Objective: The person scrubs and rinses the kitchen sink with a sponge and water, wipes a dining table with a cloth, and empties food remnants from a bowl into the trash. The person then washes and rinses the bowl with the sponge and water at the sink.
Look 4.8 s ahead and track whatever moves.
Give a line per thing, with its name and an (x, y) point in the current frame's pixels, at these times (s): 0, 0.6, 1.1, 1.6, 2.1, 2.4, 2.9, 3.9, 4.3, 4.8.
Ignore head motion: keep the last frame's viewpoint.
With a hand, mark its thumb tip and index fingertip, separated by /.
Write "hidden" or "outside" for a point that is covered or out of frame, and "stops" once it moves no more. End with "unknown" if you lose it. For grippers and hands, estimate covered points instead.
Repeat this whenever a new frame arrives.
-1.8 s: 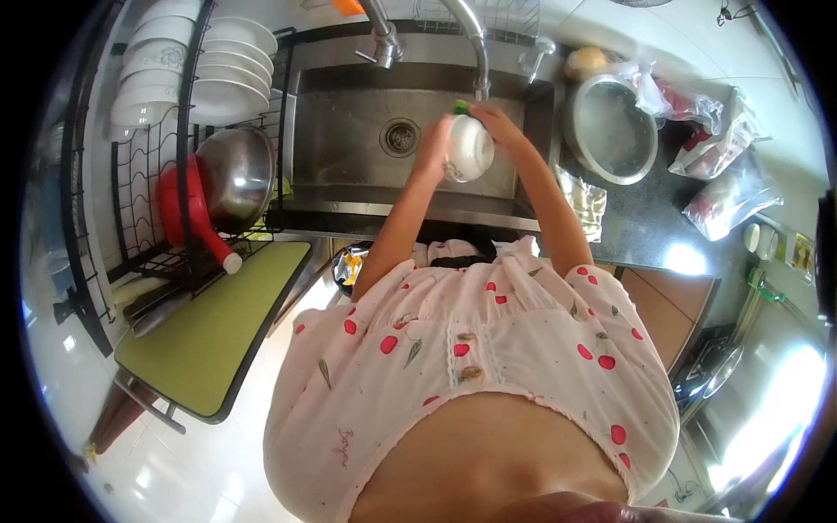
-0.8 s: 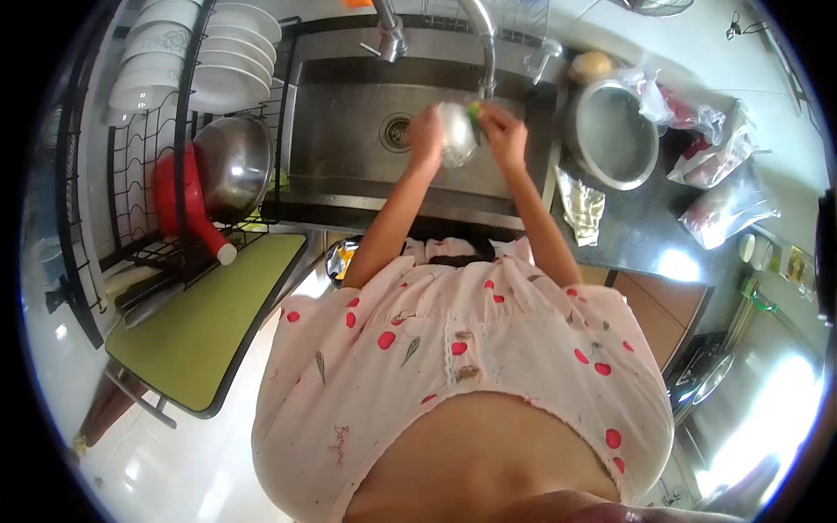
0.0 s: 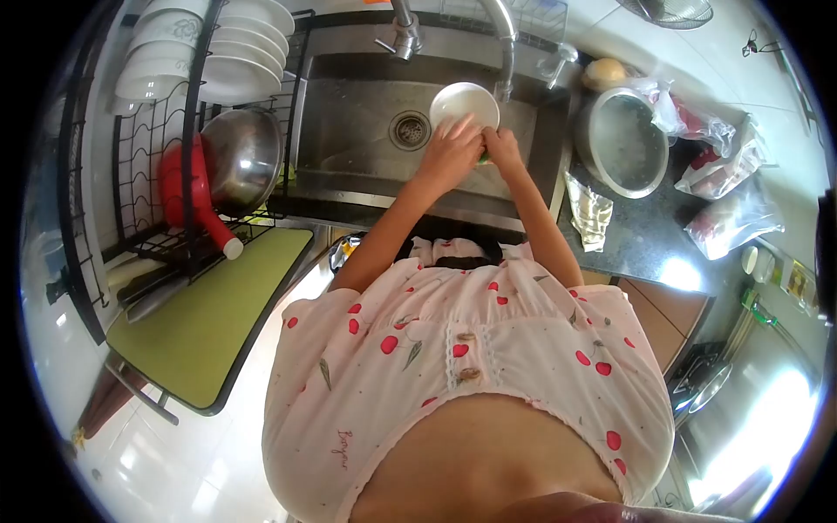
small white bowl: (464, 110) (475, 140) (464, 121) (473, 126) (429, 150) (415, 153) (421, 156) (425, 159) stops
green and yellow sponge: (484, 156) (480, 109) (486, 89) (493, 96) (481, 129) (366, 77) (479, 132) (482, 125) stops
left hand: (482, 150)/(483, 135) (456, 135)/(452, 118) (449, 122)/(447, 112) (455, 131)/(449, 120) (413, 163)/(413, 154) (401, 168)/(397, 158) stops
right hand: (484, 128)/(485, 139) (492, 121)/(486, 111) (489, 111)/(491, 97) (492, 117)/(499, 104) (481, 129)/(492, 103) (358, 72)/(366, 47) (490, 120)/(470, 117) (490, 102)/(475, 112) (508, 110)/(485, 102) (507, 105)/(484, 101)

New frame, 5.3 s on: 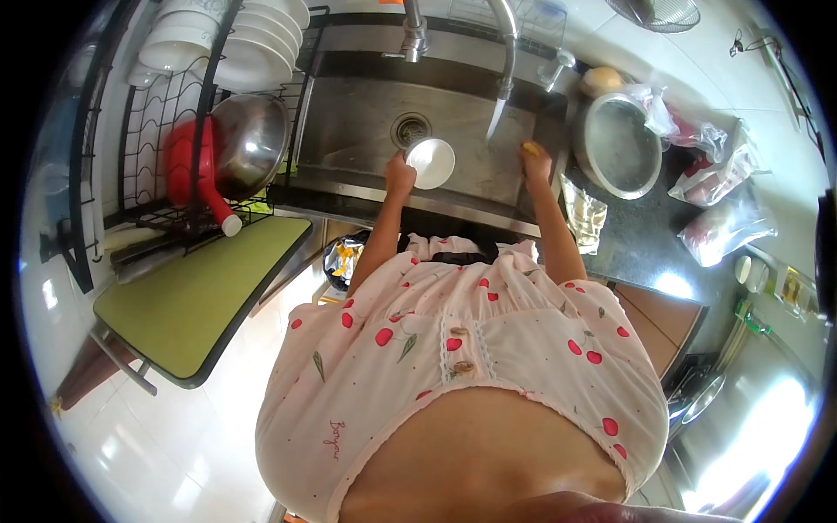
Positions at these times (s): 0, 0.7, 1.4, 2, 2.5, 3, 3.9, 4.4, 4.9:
small white bowl: (430, 163) (430, 163) (430, 164) (420, 152) (419, 149) (423, 154) stops
green and yellow sponge: (530, 149) (553, 77) (497, 19) stops
chrome faucet lever: (395, 55) (395, 55) (395, 55) (399, 38) (396, 50) stops
right hand: (519, 146)/(521, 143) (539, 73)/(546, 70) (515, 176)/(518, 174) (364, 59)/(361, 65) (495, 194)/(498, 182) (523, 251)/(532, 229) (519, 284)/(531, 269) (576, 299)/(589, 282) (749, 365)/(755, 321)

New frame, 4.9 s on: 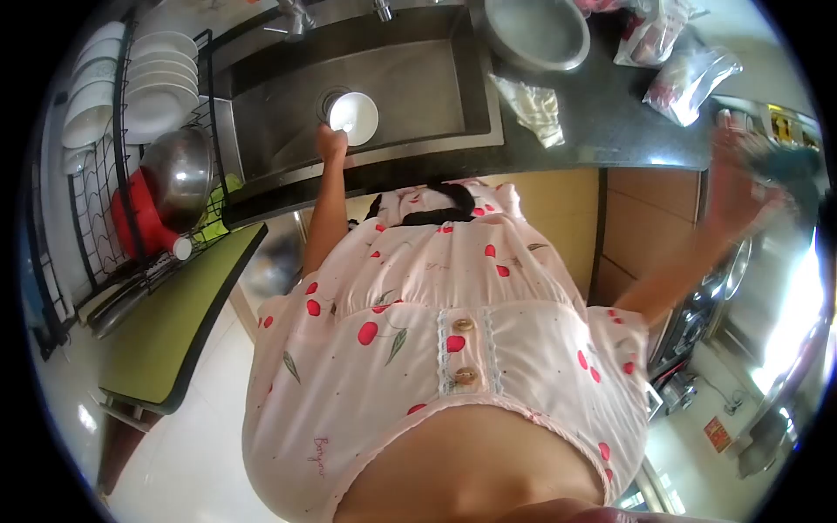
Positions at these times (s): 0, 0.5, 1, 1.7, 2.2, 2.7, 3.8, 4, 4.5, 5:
small white bowl: (353, 119) (357, 120) (361, 122) (359, 121) (359, 119) (350, 119) (372, 99) (402, 78) (399, 71) (406, 65)
small dark teal wrapper: (782, 167) (621, 112) stops
left hand: (339, 131)/(332, 127) (342, 130)/(335, 127) (341, 132)/(336, 128) (341, 134)/(335, 130) (342, 131)/(337, 128) (334, 135)/(330, 130) (359, 117)/(349, 102) (389, 94)/(389, 76) (404, 79)/(417, 82) (392, 77)/(387, 51)
right hand: (778, 177)/(758, 122) (635, 157)/(609, 144) (525, 190)/(529, 184) (517, 188)/(525, 182) (585, 149)/(582, 136) (536, 46)/(487, 16) (403, 42)/(393, 42) (414, 38)/(412, 41) (382, 44)/(381, 52) (422, 71)/(429, 59)

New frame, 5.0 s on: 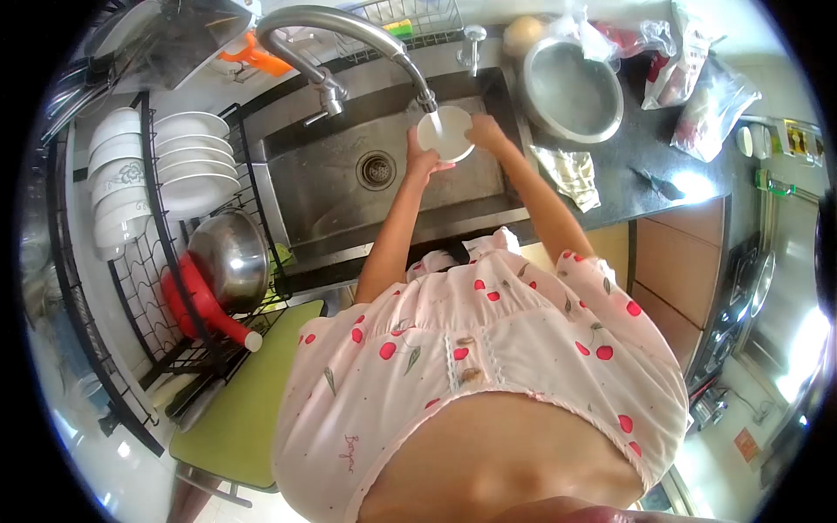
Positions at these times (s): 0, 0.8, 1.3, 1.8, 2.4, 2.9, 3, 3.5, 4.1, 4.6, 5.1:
small white bowl: (446, 135) (427, 126) (436, 125) (441, 133) (197, 232) (129, 304) (131, 301) hidden hidden hidden hidden
left hand: (436, 154)/(428, 125) (422, 131)/(417, 126) (332, 141)/(345, 154) (309, 105)/(313, 113) (325, 250)/(315, 247) stops
right hand: (460, 136)/(465, 121) (448, 120)/(443, 110) (447, 137)/(451, 132) (460, 144)/(462, 123) (226, 204)/(192, 224) (127, 277)/(115, 311) (129, 276)/(115, 303) (212, 210)/(196, 194) (308, 175)/(304, 152) (276, 186)/(266, 174) (336, 179)/(322, 177)

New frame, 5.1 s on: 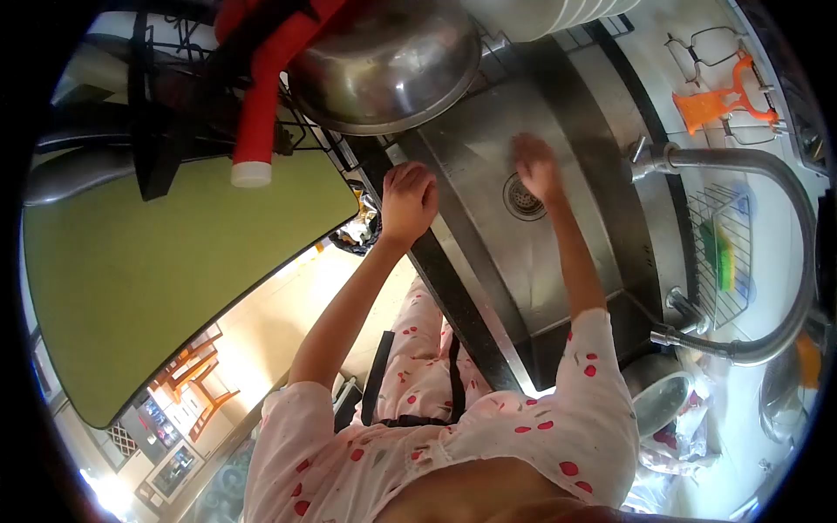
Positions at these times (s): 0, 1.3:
right hand: (516, 158)/(516, 138) (496, 133)/(499, 110)

